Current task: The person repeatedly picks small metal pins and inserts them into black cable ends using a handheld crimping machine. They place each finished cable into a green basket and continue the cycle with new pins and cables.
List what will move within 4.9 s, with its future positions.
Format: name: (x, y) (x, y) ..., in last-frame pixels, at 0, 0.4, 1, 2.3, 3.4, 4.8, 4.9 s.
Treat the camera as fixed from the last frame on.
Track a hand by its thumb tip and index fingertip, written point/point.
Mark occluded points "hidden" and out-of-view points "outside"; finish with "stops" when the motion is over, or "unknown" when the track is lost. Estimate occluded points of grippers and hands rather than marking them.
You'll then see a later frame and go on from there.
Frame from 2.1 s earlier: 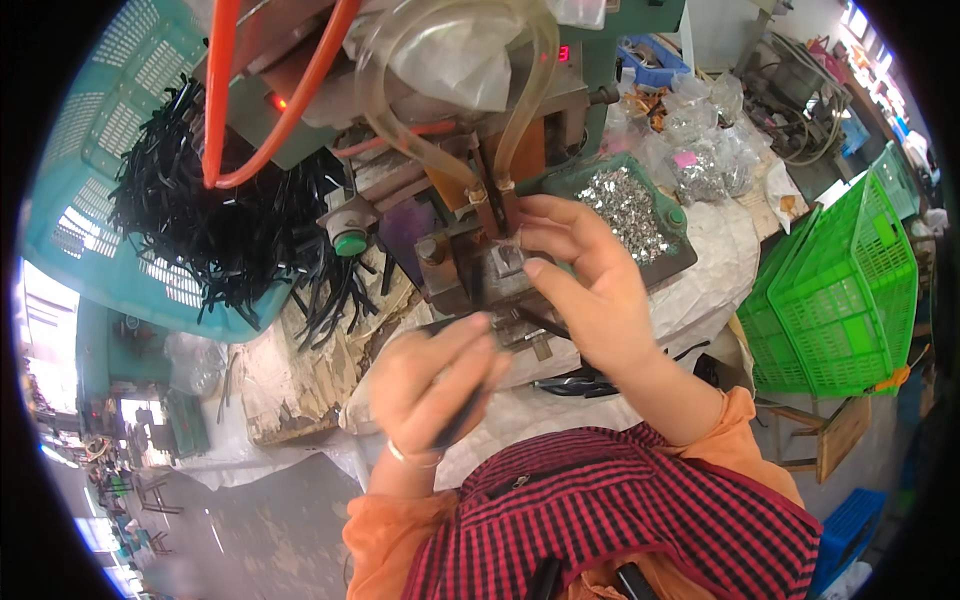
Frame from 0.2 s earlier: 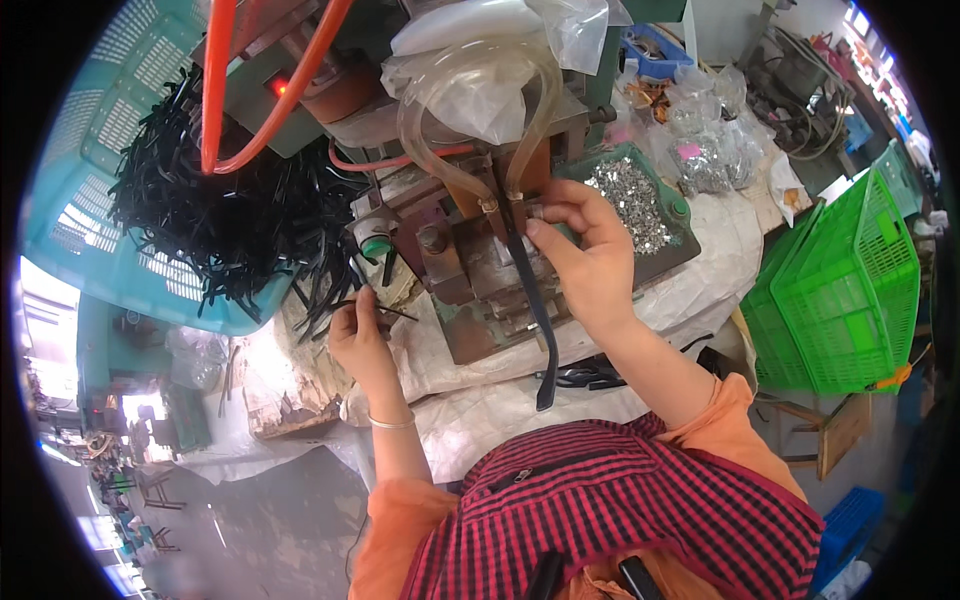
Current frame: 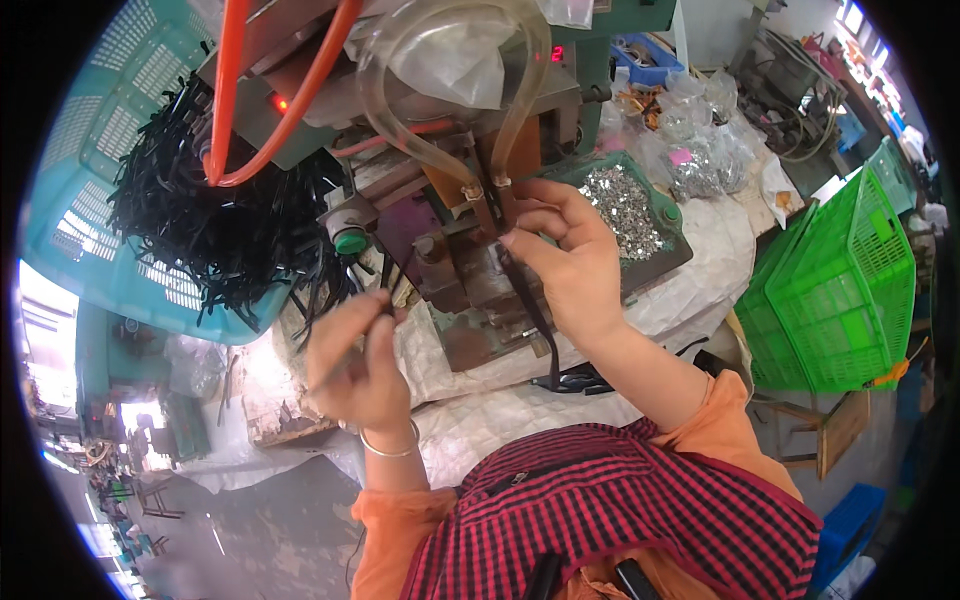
black eyeglass temple arm: (375, 312) (542, 319) (536, 311) (536, 311) hidden hidden hidden
black eyeglass temple arm: hidden hidden hidden (344, 300) (533, 310) stops
black eyeglass temple arm: hidden hidden hidden hidden hidden (329, 304) (382, 319)
left hand: (389, 306)/(375, 302) (556, 331)/(550, 324) (317, 349)/(311, 339) (312, 294)/(315, 284) (501, 367)/(497, 356) (327, 297)/(333, 293) (375, 319)/(352, 318)
right hand: (511, 242)/(519, 192) (613, 231)/(617, 209) (632, 231)/(638, 220) (514, 239)/(527, 180) (615, 211)/(613, 202) (513, 232)/(526, 190) (510, 237)/(520, 190)

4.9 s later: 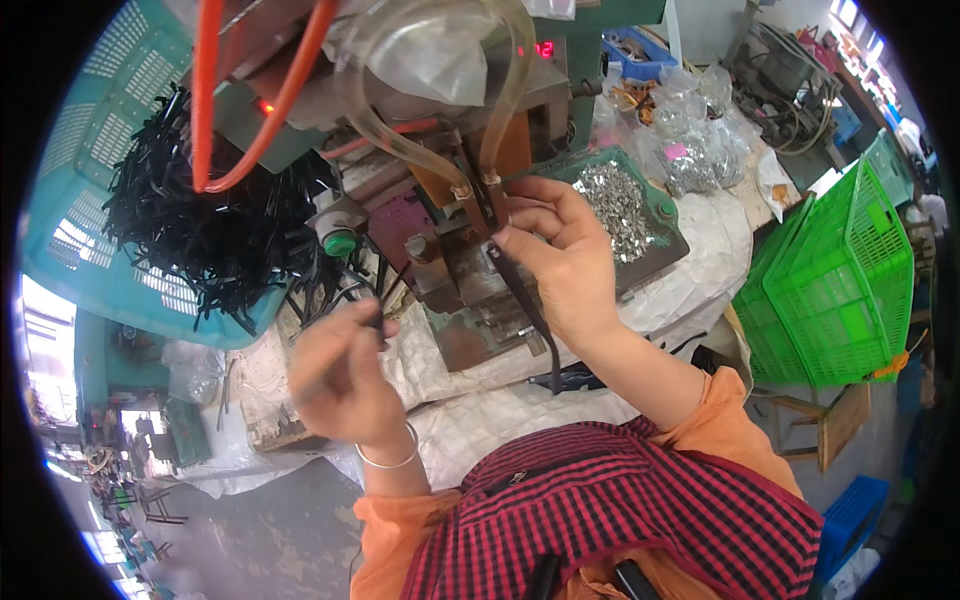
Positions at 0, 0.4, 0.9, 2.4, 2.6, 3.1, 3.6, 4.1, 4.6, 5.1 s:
black eyeglass temple arm: (375, 322) (531, 317) (530, 315) (530, 315) hidden hidden hidden hidden hidden hidden
gray eyeglass temple arm: hidden hidden hidden (403, 357) (525, 321) (535, 318) (530, 313) stops
black eyeglass temple arm: hidden hidden hidden hidden hidden hidden hidden hidden (368, 307) (529, 319)
left hand: (369, 322)/(345, 322) (541, 315)/(537, 317) (396, 351)/(398, 336) (429, 333)/(404, 330) (530, 342)/(527, 337) (538, 350)/(537, 343) (327, 292)/(319, 282) (340, 281)/(330, 282) (371, 308)/(356, 301) (549, 334)/(541, 325)
right hand: (504, 237)/(514, 189) (606, 227)/(612, 205) (636, 208)/(637, 200) (504, 241)/(514, 190) (543, 252)/(534, 208) (610, 215)/(614, 207) (618, 208)/(619, 200) (596, 240)/(592, 213) (511, 239)/(525, 186) (618, 230)/(623, 209)

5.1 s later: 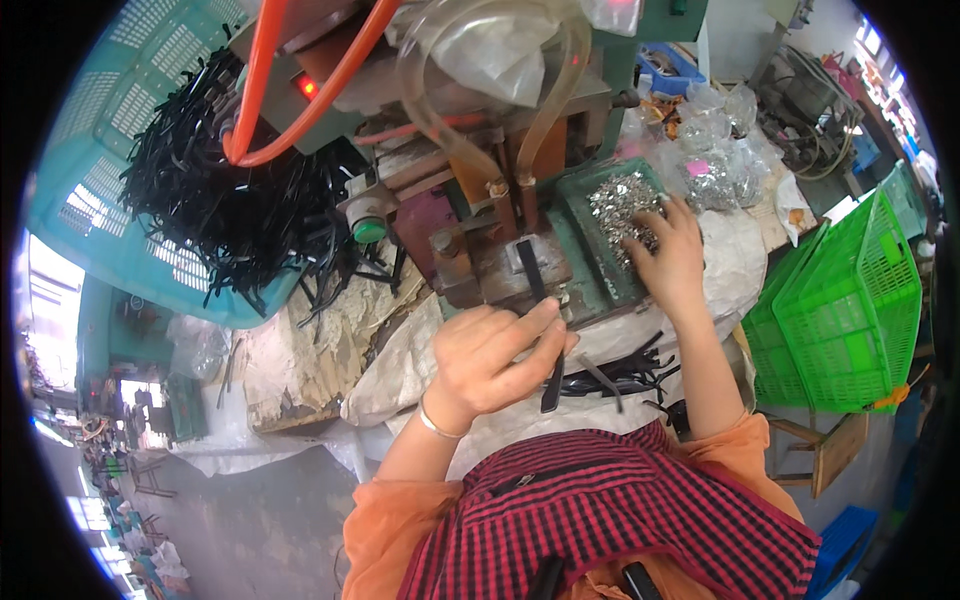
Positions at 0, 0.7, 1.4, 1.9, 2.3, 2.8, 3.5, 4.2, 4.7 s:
black eyeglass temple arm: hidden hidden (363, 285) (407, 349) (552, 319) (550, 313) (550, 313) (550, 313) hidden
black eyeglass temple arm: hidden hidden hidden hidden hidden hidden (346, 277) (387, 337) (547, 319)
left hand: (566, 336)/(560, 325) (356, 285)/(359, 270) (365, 278)/(376, 276) (426, 331)/(404, 326) (566, 328)/(563, 321) (479, 367)/(485, 354) (359, 275)/(356, 279) (399, 326)/(382, 324) (560, 321)/(556, 319)
right hand: (637, 240)/(643, 219) (639, 204)/(640, 193) (576, 237)/(582, 203) (529, 240)/(545, 186) (633, 240)/(641, 221) (637, 209)/(638, 199) (670, 262)/(666, 248) (531, 239)/(541, 189) (640, 236)/(642, 223)

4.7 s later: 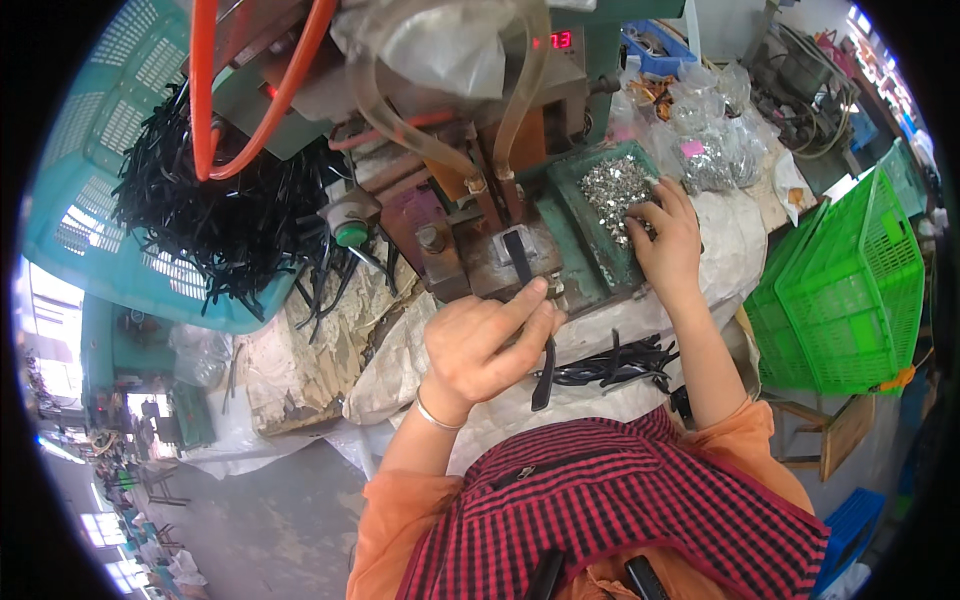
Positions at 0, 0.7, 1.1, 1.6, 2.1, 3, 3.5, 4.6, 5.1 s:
black eyeglass temple arm: hidden hidden (349, 268) (351, 298) (421, 369) (504, 325) (538, 307) (538, 307) hidden
black eyeglass temple arm: hidden hidden hidden hidden hidden hidden hidden (346, 285) (344, 237)
left hand: (551, 314)/(547, 312) (329, 302)/(328, 286) (354, 276)/(351, 263) (365, 287)/(368, 287) (435, 341)/(423, 324) (562, 328)/(556, 324) (327, 301)/(325, 295) (337, 276)/(349, 278) (354, 230)/(352, 217)
right hand: (634, 222)/(635, 209) (652, 196)/(648, 184) (652, 224)/(652, 211) (530, 230)/(536, 195) (512, 235)/(524, 178) (636, 216)/(638, 193) (649, 198)/(655, 182) (535, 222)/(534, 199) (506, 235)/(519, 185)

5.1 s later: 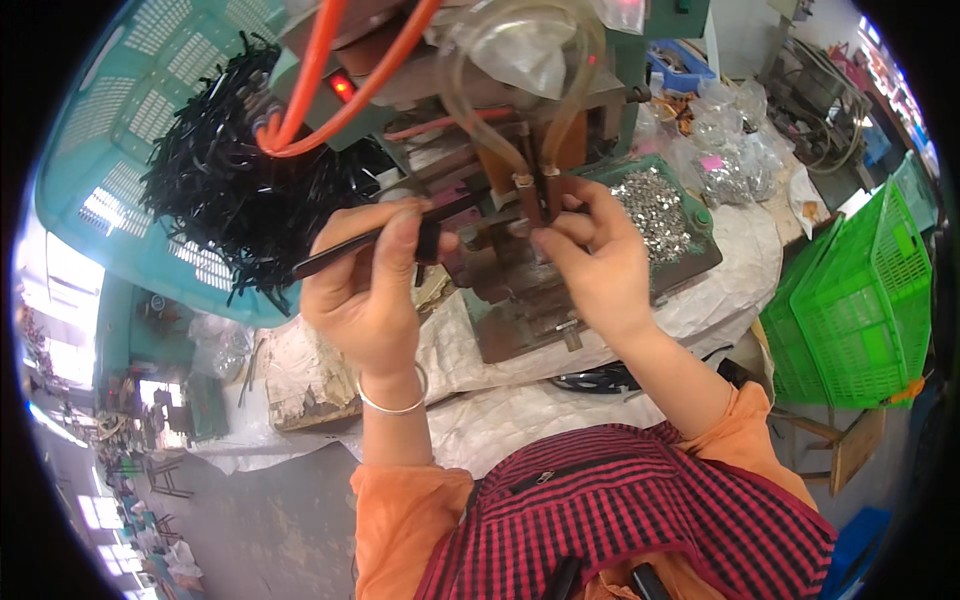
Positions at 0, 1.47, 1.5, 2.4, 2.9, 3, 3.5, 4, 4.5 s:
black eyeglass temple arm: (387, 231) (548, 322) (560, 320) (540, 309) (560, 307) (560, 307) (560, 307) (560, 307) hidden
black eyeglass temple arm: hidden hidden hidden hidden hidden hidden hidden (339, 303) (353, 317)
small black block: (427, 242) hidden hidden hidden (402, 344) (371, 341) (378, 343) (388, 344) (403, 346)
left hand: (402, 222)/(401, 210) (529, 362)/(520, 365) (546, 353)/(540, 354) (548, 343)/(542, 337) (408, 345)/(379, 327) (377, 340)/(353, 326) (348, 299)/(337, 299) (326, 289)/(318, 280) (319, 315)/(374, 290)
right hand: (538, 237)/(549, 192) (568, 249)/(550, 208) (585, 239)/(569, 200) (639, 74)/(650, 57) outside outside (670, 111)/(672, 108) (604, 297)/(579, 348) (617, 356)/(602, 294)

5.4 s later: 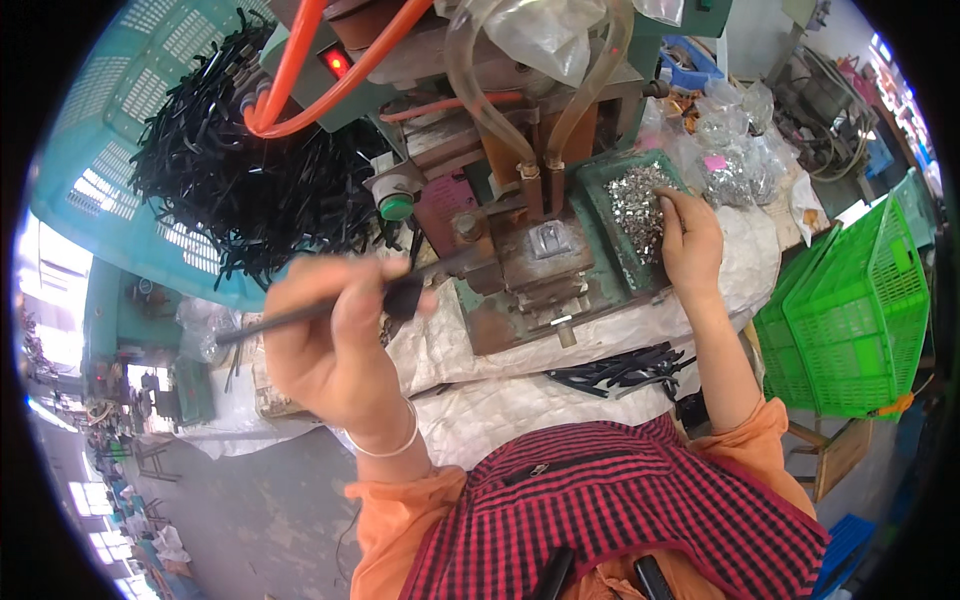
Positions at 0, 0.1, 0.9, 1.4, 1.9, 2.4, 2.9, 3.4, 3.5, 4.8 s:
black eyeglass temple arm: (353, 297) (345, 214) (417, 305) (561, 302) (570, 300) (570, 300) (570, 300) hidden hidden hidden
gray eyeglass temple arm: hidden hidden hidden hidden hidden hidden (363, 285) (398, 317) (526, 350) (564, 301)
small black block: (402, 298) (400, 237) hidden hidden hidden hidden hidden hidden hidden hidden
left hand: (344, 266)/(347, 255) (361, 204)/(352, 202) (454, 278)/(436, 276) (576, 296)/(574, 297) (455, 274)/(404, 247) (346, 264)/(333, 272) (365, 271)/(374, 272) (443, 280)/(426, 271) (552, 312)/(543, 298) (397, 259)/(407, 245)
right hand: (666, 202)/(661, 195) (659, 205)/(649, 198) (563, 248)/(568, 176) (647, 205)/(654, 201) (645, 206)/(644, 193) (645, 206)/(643, 197) (565, 218)/(577, 181) (567, 249)/(571, 188) (634, 226)/(638, 196) (673, 221)/(674, 211)

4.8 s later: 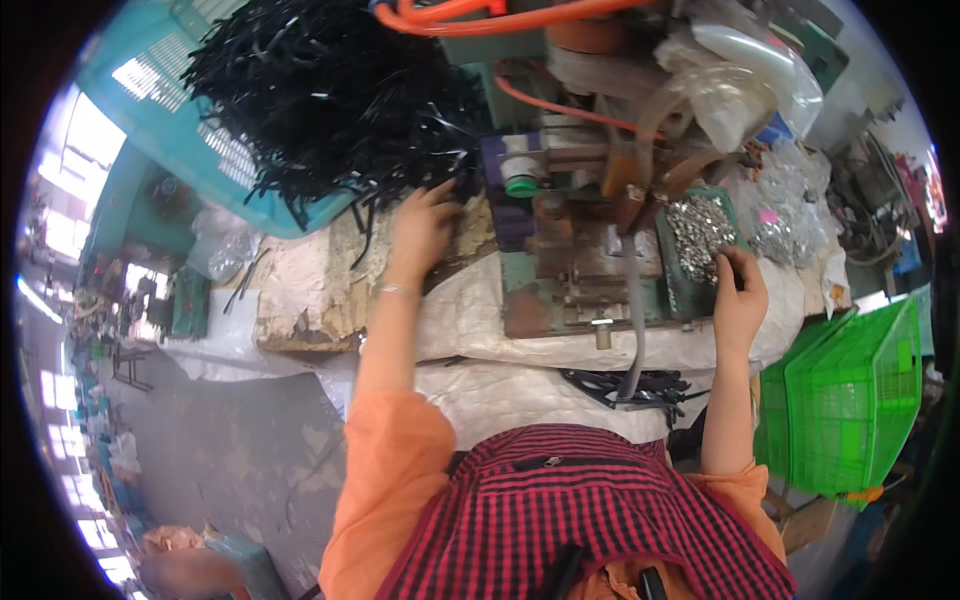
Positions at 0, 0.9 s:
left hand: (443, 223)/(457, 212) (499, 264)/(489, 250)
right hand: (722, 260)/(724, 252) (625, 228)/(643, 188)

